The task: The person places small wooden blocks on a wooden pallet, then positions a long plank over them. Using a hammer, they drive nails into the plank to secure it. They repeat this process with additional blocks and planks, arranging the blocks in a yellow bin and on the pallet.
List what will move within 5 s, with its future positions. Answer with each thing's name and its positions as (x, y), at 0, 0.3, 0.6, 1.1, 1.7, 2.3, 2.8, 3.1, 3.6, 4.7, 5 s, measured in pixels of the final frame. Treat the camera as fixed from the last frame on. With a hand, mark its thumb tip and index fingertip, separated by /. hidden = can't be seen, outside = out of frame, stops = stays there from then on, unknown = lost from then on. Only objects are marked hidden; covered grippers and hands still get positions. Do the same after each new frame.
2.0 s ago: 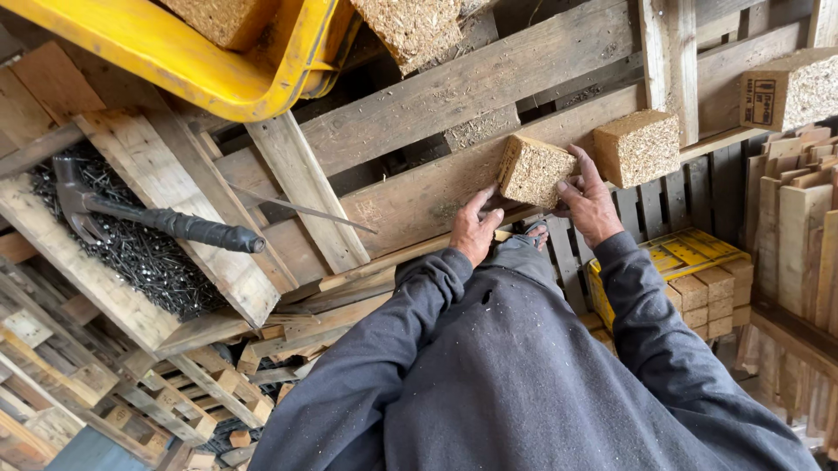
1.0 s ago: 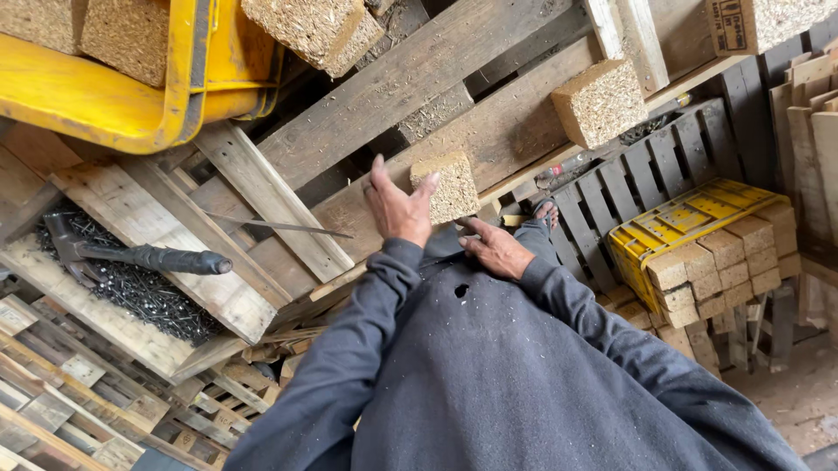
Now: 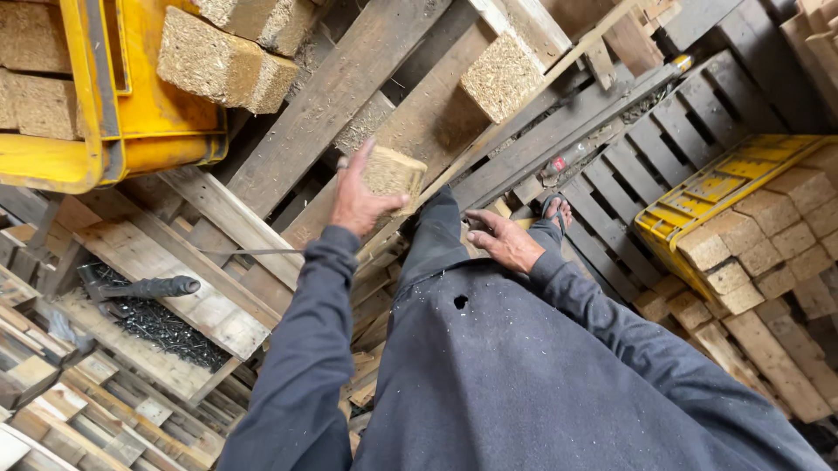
chipboard block: (390, 179) (381, 183) (358, 178) (381, 164) (384, 158) (386, 171) stops
left hand: (408, 204)/(369, 139) (410, 215)/(351, 169) (403, 210)/(329, 169) (389, 204)/(345, 175) (376, 165)/(370, 152) (413, 181)/(399, 182) (392, 200)/(365, 193) (385, 108)/(366, 79) outside outside outside
right hand: (467, 237)/(461, 214) (431, 232)/(425, 197) (423, 187)/(417, 174) (402, 160)/(411, 133) (404, 140)/(415, 121) (395, 150)/(386, 136) (400, 161)/(384, 145) outside outside outside outside

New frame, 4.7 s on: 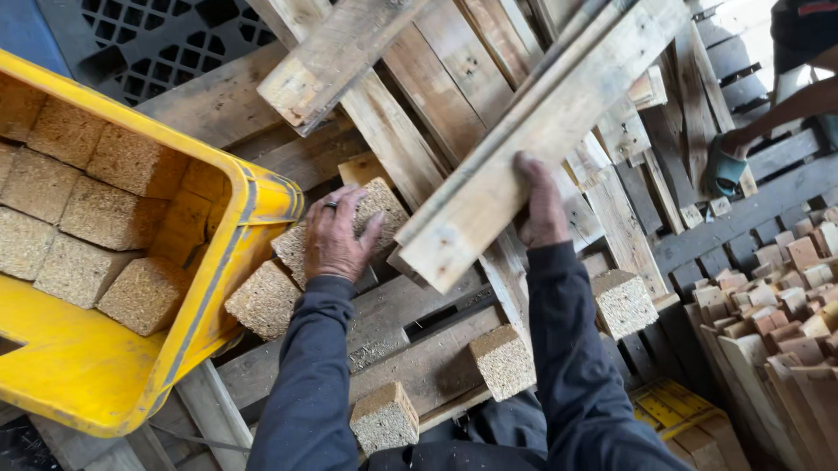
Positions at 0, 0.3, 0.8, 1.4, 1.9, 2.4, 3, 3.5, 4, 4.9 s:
long pale wooden plank: (547, 137) (546, 137) (545, 247) (526, 433) (514, 387) (530, 393) (539, 390) (539, 397) (501, 390) outside
weathered plank with nail holes: (511, 120) (512, 123) (447, 220) stops
left hand: (379, 214)/(360, 190) (379, 217)/(358, 192) (380, 212)/(364, 185) (461, 454)/(465, 384) (474, 407)/(447, 354) (483, 409)/(463, 363) (483, 402)/(470, 361) (492, 395)/(480, 355) (501, 380)/(465, 340) outside
right hand: (527, 154)/(511, 157) (521, 170)/(524, 190) (548, 255)/(520, 228) (534, 410)/(489, 388) (522, 391)/(528, 353) (623, 318)/(627, 302) (633, 315)/(632, 303) (645, 309)/(642, 298) (627, 299)/(616, 289) outside

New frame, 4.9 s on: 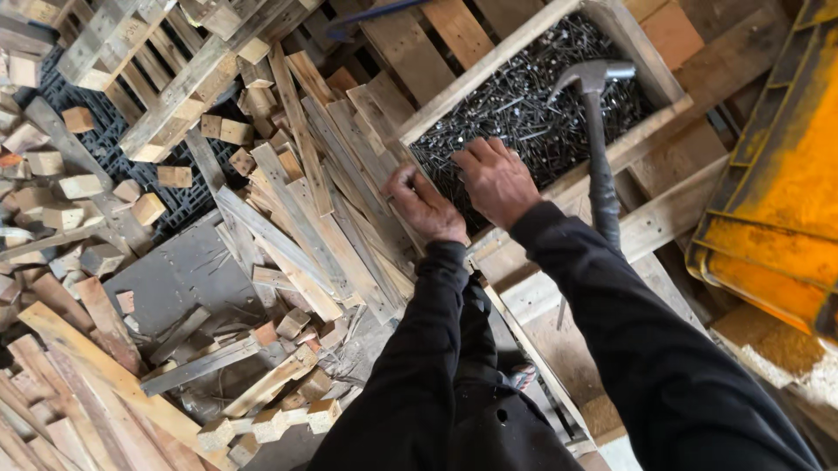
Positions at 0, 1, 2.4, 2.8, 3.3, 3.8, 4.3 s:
claw hammer: (598, 150) (598, 150) (601, 165) (622, 214) (686, 436) outside outside
handful of nails: hidden (420, 172) (504, 161) (516, 169) (539, 349) outside outside
left hand: (416, 174)/(415, 165) (422, 164)/(419, 154) (480, 132)/(505, 141) (501, 141)/(523, 160) (659, 403)/(640, 419) outside outside
right hand: (461, 175)/(454, 156) (475, 170)/(473, 167) (570, 195)/(588, 201) (572, 268)/(582, 262) (615, 444)/(619, 442) outside outside

